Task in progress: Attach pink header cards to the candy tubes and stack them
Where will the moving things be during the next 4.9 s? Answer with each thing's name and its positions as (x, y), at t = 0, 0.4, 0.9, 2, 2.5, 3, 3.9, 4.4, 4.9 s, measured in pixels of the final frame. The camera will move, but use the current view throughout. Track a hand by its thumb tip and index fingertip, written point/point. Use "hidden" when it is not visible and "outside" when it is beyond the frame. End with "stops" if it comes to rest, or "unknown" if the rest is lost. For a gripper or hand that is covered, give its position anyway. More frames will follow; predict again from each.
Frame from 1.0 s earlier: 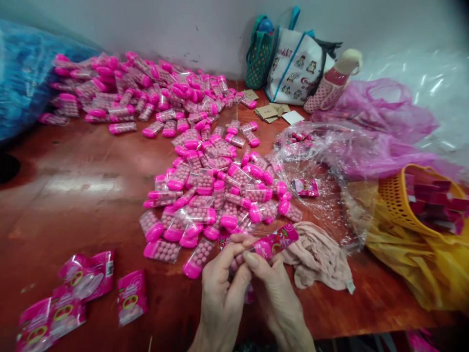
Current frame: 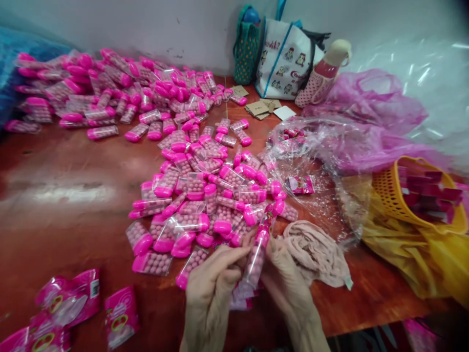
clear candy tube with pink cap: (256, 262) (254, 269) (249, 265) (240, 258) (242, 254) (233, 256) (233, 250) (234, 253) (232, 244)
pink printed label sleeve: (265, 227) (255, 231) (252, 231) (232, 229) (236, 219) (234, 219) (235, 218) (236, 221) (236, 216)
left hand: (242, 265)/(253, 246) (244, 254)/(254, 257) (236, 240)/(242, 247) (234, 233)/(248, 242) (237, 245)/(244, 233) (232, 238)/(233, 245) (238, 248)/(240, 256) (240, 251)/(241, 260) (236, 246)/(234, 236)
right hand: (266, 241)/(258, 255) (254, 244)/(246, 259) (246, 246)/(243, 258) (236, 279)/(240, 254) (236, 264)/(237, 246) (258, 255)/(243, 237) (257, 252)/(248, 258) (263, 250)/(252, 262) (248, 248)/(244, 229)

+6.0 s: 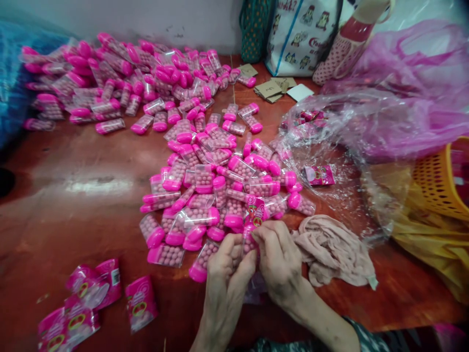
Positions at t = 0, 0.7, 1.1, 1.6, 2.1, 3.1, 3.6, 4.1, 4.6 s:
clear candy tube with pink cap: (248, 242) (246, 244) (248, 243) (247, 246) (249, 244) (250, 244) (249, 247) (250, 249) (254, 263)
pink printed label sleeve: (254, 215) (252, 217) (253, 215) (255, 216) (258, 216) (257, 217) (256, 216) (260, 220) (271, 234)
left hand: (255, 248)/(255, 246) (251, 249)/(251, 243) (251, 250)/(251, 243) (253, 252)/(252, 243) (252, 248)/(249, 230) (254, 246)/(253, 237) (252, 248)/(249, 234) (251, 252)/(248, 239) (265, 266)/(259, 265)
right hand: (263, 239)/(251, 237) (266, 249)/(257, 235) (263, 241)/(253, 240) (263, 241)/(256, 250) (262, 240)/(253, 234) (267, 235)/(256, 237) (266, 240)/(257, 245) (271, 244)/(267, 244) (255, 250)/(255, 253)

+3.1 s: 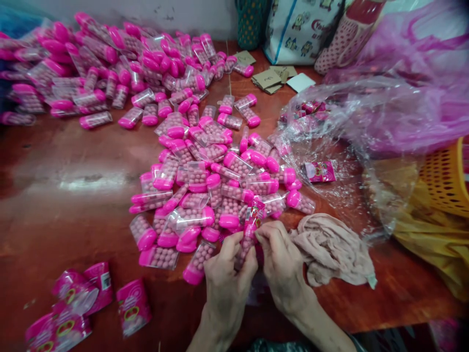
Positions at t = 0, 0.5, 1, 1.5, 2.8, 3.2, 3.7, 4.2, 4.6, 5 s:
clear candy tube with pink cap: (245, 246) (244, 250) (246, 252) (250, 268) (249, 271) (241, 264) (248, 272) (238, 270) stops
pink printed label sleeve: (254, 217) (253, 217) (257, 222) (269, 236) (243, 229) (236, 224) (235, 235) (221, 230) (225, 231) (218, 234)
left hand: (250, 248)/(249, 238) (249, 250)/(245, 236) (247, 255)/(243, 241) (261, 271)/(255, 269) (233, 249)/(241, 253) (229, 237)/(244, 254) (256, 252)/(269, 252) (216, 236)/(247, 230) (235, 241)/(252, 232) (220, 228)/(247, 230)
right hand: (264, 237)/(252, 239) (263, 243)/(254, 249) (268, 247)/(264, 248) (250, 254)/(251, 257) (253, 260)/(244, 276) (248, 271)/(237, 256) (252, 283)/(247, 255) (252, 273)/(239, 254) (248, 288)/(248, 252) (247, 276)/(240, 252)

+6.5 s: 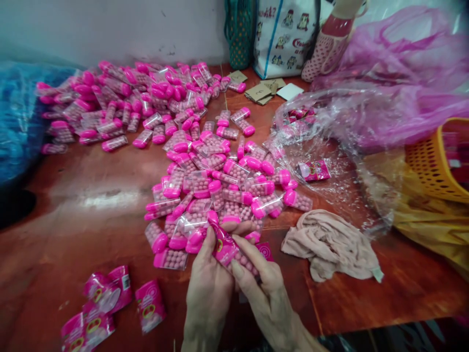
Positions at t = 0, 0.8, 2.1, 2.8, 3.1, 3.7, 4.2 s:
clear candy tube with pink cap: (238, 259) (244, 261) (250, 270) (253, 270) (253, 269) (246, 263) (241, 262)
pink printed label sleeve: (221, 241) (219, 247) (226, 251) (237, 236) (239, 234) (245, 226) (249, 229)
left hand: (216, 227)/(233, 225) (209, 244)/(208, 236) (211, 242)/(201, 230) (242, 264)/(236, 266) (250, 264)/(242, 254) (252, 260)/(243, 249) (252, 257)/(252, 260)
right hand: (236, 267)/(231, 237) (246, 258)/(239, 251) (252, 259)/(246, 253) (258, 258)/(253, 263) (257, 258)/(250, 266) (261, 264)/(253, 242) (265, 259)/(252, 255)

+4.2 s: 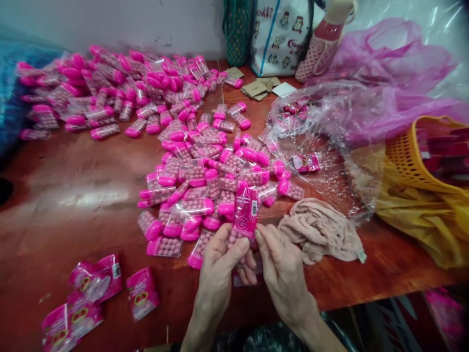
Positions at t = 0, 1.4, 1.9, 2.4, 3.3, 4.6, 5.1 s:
clear candy tube with pink cap: (237, 242) (232, 240) (234, 237) (231, 235) (227, 235) (235, 239) (225, 235)
pink printed label sleeve: (245, 211) (225, 206) (232, 207) (231, 202) (230, 201) (253, 203) (252, 205)
left hand: (248, 238)/(247, 240) (236, 229)/(236, 224) (241, 232)/(236, 218) (232, 227)/(234, 227) (224, 223)/(229, 239) (235, 225)/(242, 238) (223, 221)/(232, 235)
right hand: (260, 238)/(248, 235) (244, 225)/(232, 234) (237, 213)/(229, 225) (236, 225)/(229, 241) (240, 219)/(229, 211) (261, 194)/(256, 203) (256, 209)/(250, 191)

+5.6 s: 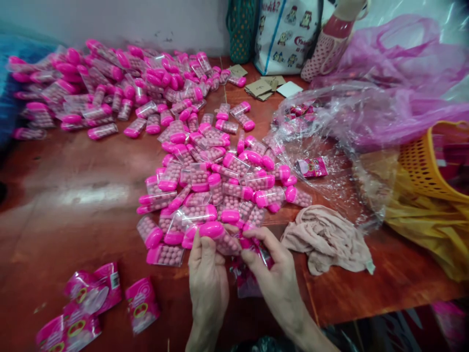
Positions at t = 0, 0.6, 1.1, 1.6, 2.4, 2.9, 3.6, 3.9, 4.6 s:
clear candy tube with pink cap: (220, 239) (228, 272) (237, 302) (238, 287) (231, 256) (219, 248) (241, 214) (262, 204) (284, 219)
pink printed label sleeve: (256, 248) hidden hidden hidden hidden hidden (260, 247) (265, 242) (248, 236)
left hand: (212, 232)/(220, 235) (208, 221)/(240, 228) (248, 246)/(272, 260) (235, 229)/(262, 240) (232, 209)/(253, 219) (201, 200)/(236, 201) (260, 238)/(258, 225) (260, 241)/(258, 242) (245, 234)/(237, 230)
right hand: (240, 249)/(240, 235) (247, 271)/(236, 272) (250, 306)/(239, 295) (250, 294)/(239, 291) (255, 268)/(235, 262) (235, 246)/(221, 241) (242, 221)/(246, 211) (270, 209)/(272, 203) (259, 245)/(255, 248)

